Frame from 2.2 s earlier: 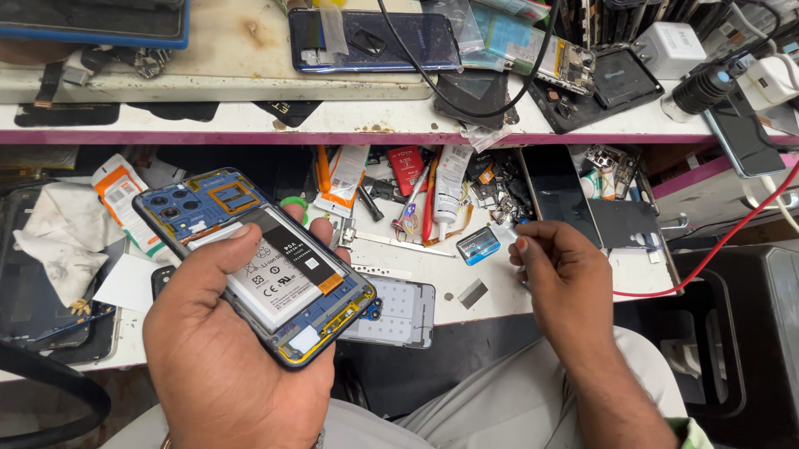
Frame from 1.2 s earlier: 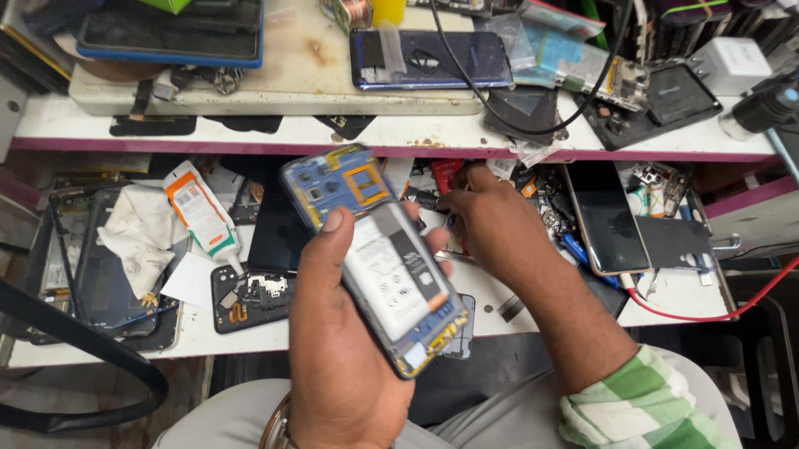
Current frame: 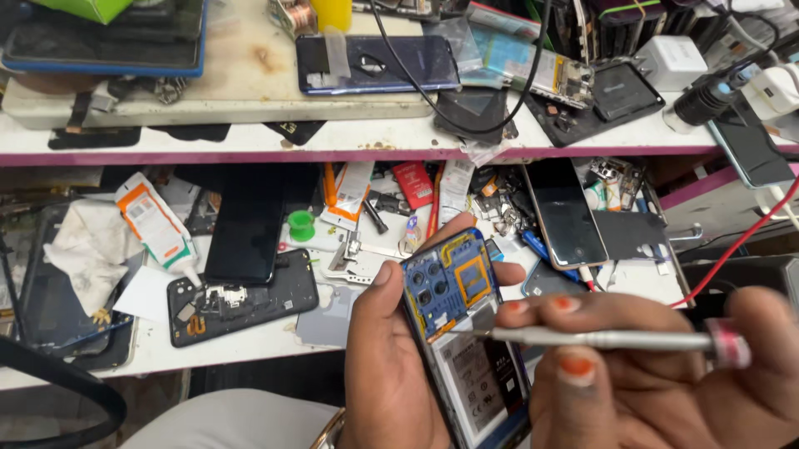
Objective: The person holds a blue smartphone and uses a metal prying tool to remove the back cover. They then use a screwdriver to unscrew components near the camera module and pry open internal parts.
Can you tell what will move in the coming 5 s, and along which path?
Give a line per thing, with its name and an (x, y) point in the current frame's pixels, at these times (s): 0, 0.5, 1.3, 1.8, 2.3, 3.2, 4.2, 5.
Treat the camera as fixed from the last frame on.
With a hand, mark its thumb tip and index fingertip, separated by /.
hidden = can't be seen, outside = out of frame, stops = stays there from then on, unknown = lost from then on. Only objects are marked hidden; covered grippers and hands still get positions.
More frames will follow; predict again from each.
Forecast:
blue smartphone with exposed battery: (468, 343) (459, 339) (442, 343) (448, 342) (453, 345) (441, 342) stops
silver screwdriver with red cap: (605, 339) (558, 325) (527, 310) (535, 304) (538, 314) (520, 309) (552, 297) (531, 305)
left hand: (382, 269)/(468, 229) (376, 262)/(459, 222) (296, 281)/(434, 229) (316, 270)/(444, 232) (382, 265)/(440, 231) (342, 272)/(414, 239) (327, 256)/(440, 223) (339, 262)/(440, 234)
right hand: (582, 332)/(719, 287) (543, 329)/(656, 272) (505, 317)/(594, 272) (510, 319)/(590, 262) (517, 330)/(584, 287) (507, 315)/(585, 262) (527, 309)/(630, 247) (506, 314)/(563, 263)

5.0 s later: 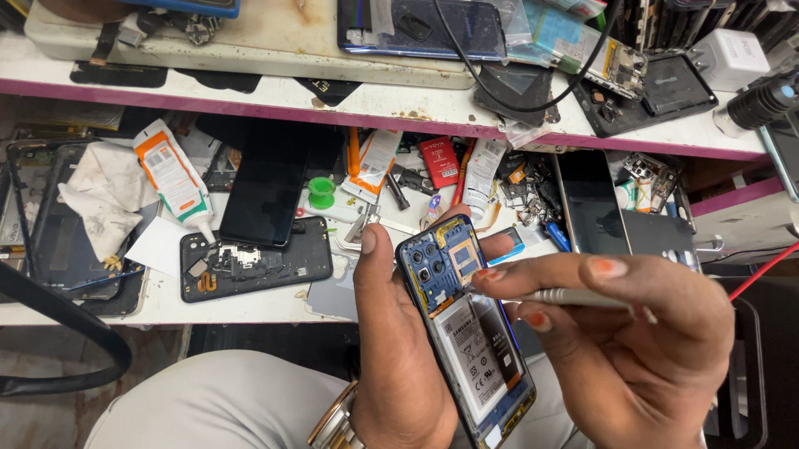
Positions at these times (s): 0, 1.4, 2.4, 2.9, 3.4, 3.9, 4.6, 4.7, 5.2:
silver screwdriver with red cap: (572, 297) (587, 271) (579, 266) (582, 265) (604, 261) (595, 247) stops
right hand: (537, 305)/(611, 255) (566, 282)/(642, 222) (551, 280)/(647, 201) (558, 279)/(665, 189) (575, 269)/(737, 189) (560, 262)/(672, 212) (571, 252)/(653, 201) (572, 254)/(652, 195) (573, 247)/(651, 203)

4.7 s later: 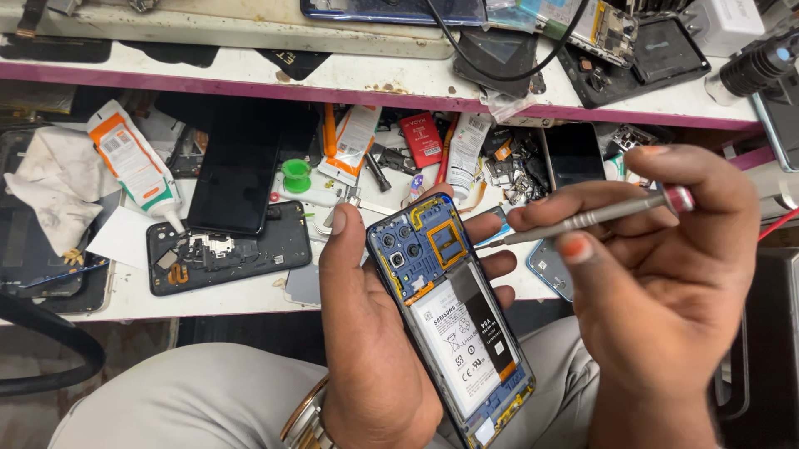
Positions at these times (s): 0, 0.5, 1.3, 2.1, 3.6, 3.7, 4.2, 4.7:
blue smartphone with exposed battery: (449, 321) (451, 319) (460, 320) (465, 329) (477, 347) (474, 348) (472, 345) (480, 343)
silver screwdriver with red cap: (584, 220) (587, 221) (608, 221) (611, 217) (599, 239) (601, 234) (599, 230) (623, 225)
left hand: (327, 217)/(451, 199) (329, 217)/(449, 202) (345, 219)/(461, 197) (370, 230)/(463, 199) (414, 232)/(498, 225) (413, 233)/(497, 225) (409, 230)/(491, 221) (418, 231)/(503, 220)
right hand: (563, 234)/(651, 167) (565, 226)/(651, 176) (580, 228)/(678, 145) (575, 227)/(728, 114) (562, 248)/(641, 191) (556, 238)/(662, 181) (568, 236)/(661, 174) (609, 245)/(706, 186)

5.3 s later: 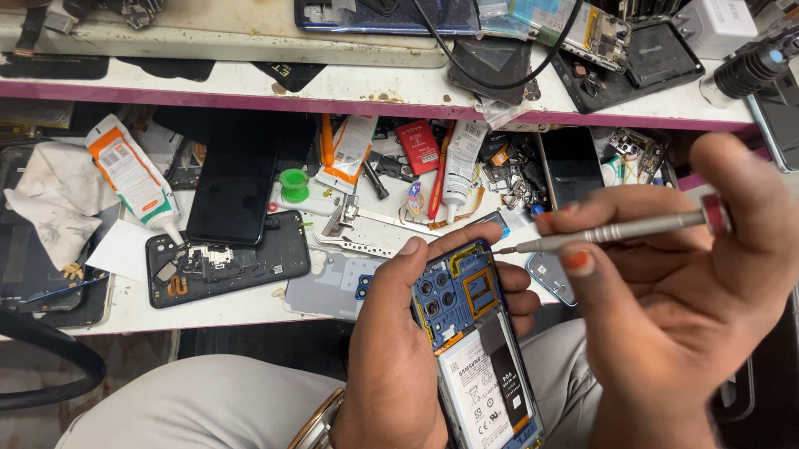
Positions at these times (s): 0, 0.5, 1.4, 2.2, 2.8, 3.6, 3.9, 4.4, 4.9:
silver screwdriver with red cap: (609, 233) (638, 236) (588, 270) (607, 264) (604, 271) (605, 265) (615, 271) (589, 274) (569, 302)
left hand: (407, 244)/(494, 233) (412, 243)/(498, 231) (419, 246)/(504, 231) (433, 251)/(517, 253) (432, 257)/(512, 252) (434, 252)/(515, 251) (435, 253)/(514, 249) (431, 254)/(511, 250) (430, 257)/(506, 255)
right hand: (577, 241)/(718, 156) (602, 240)/(770, 138) (537, 263)/(685, 210) (570, 273)/(681, 199) (571, 277)/(692, 190) (564, 275)/(753, 168) (590, 279)/(726, 187) (558, 285)/(699, 205) (536, 308)/(645, 251)

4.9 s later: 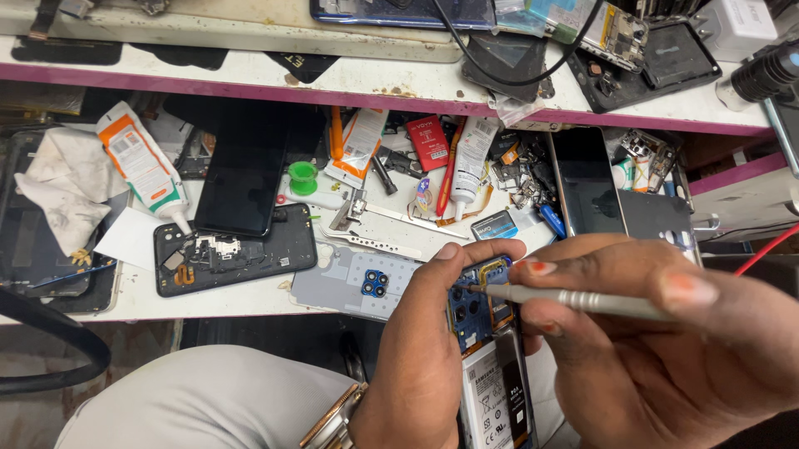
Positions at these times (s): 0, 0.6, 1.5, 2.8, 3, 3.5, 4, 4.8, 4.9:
blue smartphone with exposed battery: (492, 367) (491, 368) (488, 363) (484, 354) (484, 354) (484, 358) (479, 360) (479, 354) (478, 354)
silver screwdriver with red cap: (584, 301) (591, 280) (591, 262) (586, 262) (581, 262) (585, 275) (560, 263) (562, 247) (564, 248)
left hand: (441, 252)/(517, 252) (444, 253)/(519, 254) (435, 251)/(511, 247) (416, 245)/(491, 230) (419, 244)/(496, 232) (420, 244)/(500, 230) (416, 244)/(488, 239) stops
right hand: (549, 306)/(666, 251) (566, 259)/(676, 191) (570, 269)/(670, 207) (560, 275)/(684, 187) (540, 278)/(668, 190) (515, 275)/(667, 236) (503, 272)/(597, 209) (542, 263)/(613, 189) (539, 257)/(623, 181)

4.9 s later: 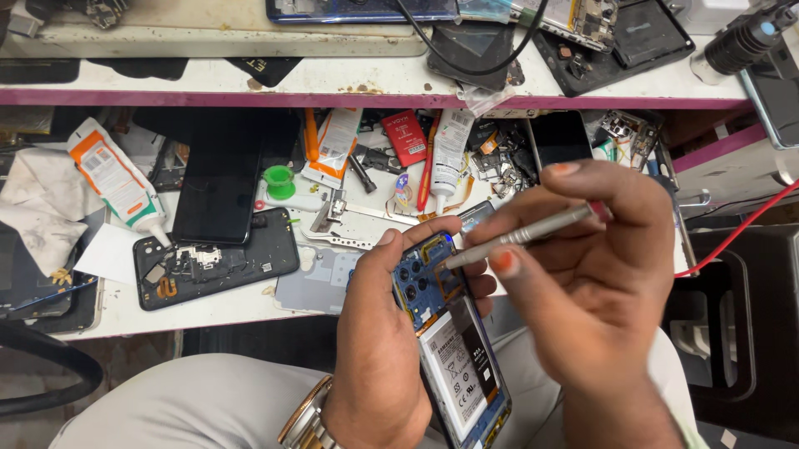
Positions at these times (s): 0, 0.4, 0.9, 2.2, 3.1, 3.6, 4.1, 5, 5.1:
silver screwdriver with red cap: (523, 234) (526, 236) (533, 240) (545, 269) (523, 299) (494, 316) (508, 287) (524, 276) (519, 277)
left hand: (385, 240)/(456, 226) (384, 235)/(459, 220) (384, 235)/(465, 219) (382, 236)/(461, 215) (382, 240)/(462, 218) (374, 236)/(454, 222) stops
right hand: (500, 245)/(575, 162) (515, 254)/(594, 164) (521, 255)/(603, 169) (526, 282)/(611, 184) (464, 325)/(599, 234) (477, 322)/(530, 263) (489, 313)/(561, 235) (500, 275)/(573, 199) (492, 284)/(573, 200)

